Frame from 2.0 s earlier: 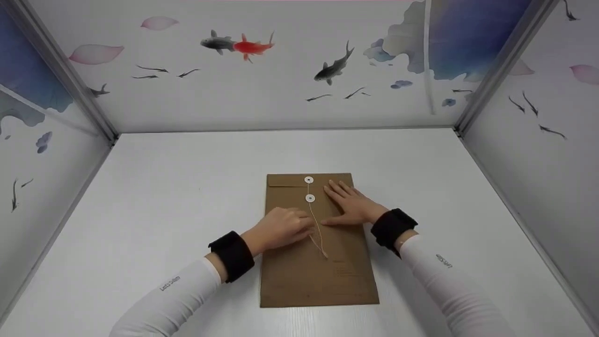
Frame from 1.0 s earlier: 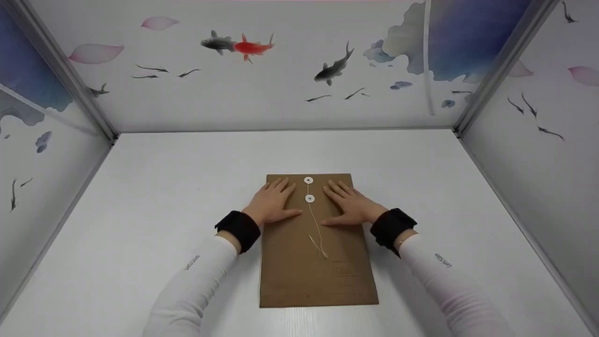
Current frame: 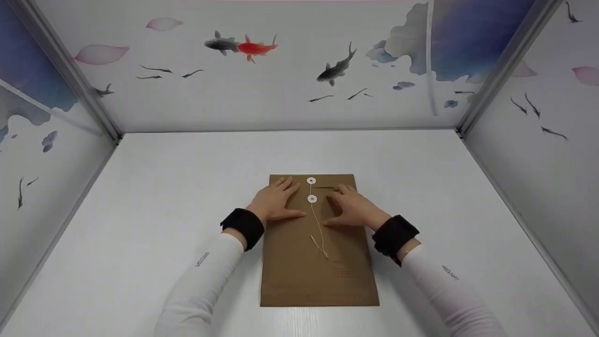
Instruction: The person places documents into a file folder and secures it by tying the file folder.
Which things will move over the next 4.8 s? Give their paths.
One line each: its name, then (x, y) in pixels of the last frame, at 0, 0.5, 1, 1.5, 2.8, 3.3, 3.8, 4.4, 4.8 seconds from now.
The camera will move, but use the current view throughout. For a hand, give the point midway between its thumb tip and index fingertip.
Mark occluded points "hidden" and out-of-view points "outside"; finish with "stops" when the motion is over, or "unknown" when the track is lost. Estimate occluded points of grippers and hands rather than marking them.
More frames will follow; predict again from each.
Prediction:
white closure string: (321, 231) (320, 231) (322, 230) (323, 226) (347, 196) (345, 181) (335, 173) (322, 172) (318, 173)
right hand: (330, 210) (326, 228) (325, 228) (325, 223) (350, 198) (348, 182) (341, 175) (329, 171) (322, 171)

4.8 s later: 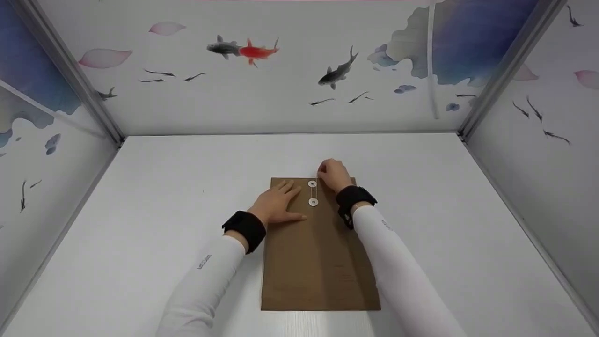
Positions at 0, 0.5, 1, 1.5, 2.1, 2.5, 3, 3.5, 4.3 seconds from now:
right hand: (323, 174) (315, 175) (319, 172) (329, 181) (333, 200) stops

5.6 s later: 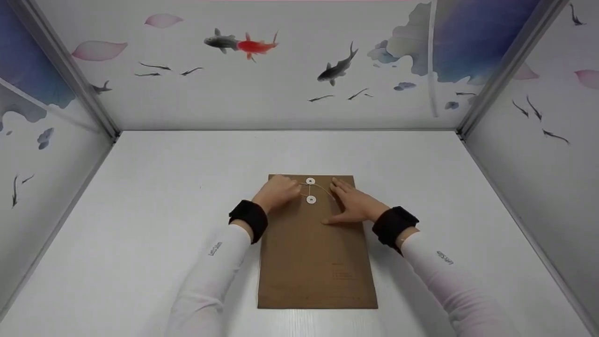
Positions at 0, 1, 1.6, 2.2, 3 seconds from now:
white closure string: (300, 191) (293, 209) (299, 213) (308, 217) (309, 219)
left hand: (296, 190) (289, 214) (293, 224) (304, 229) (310, 232)

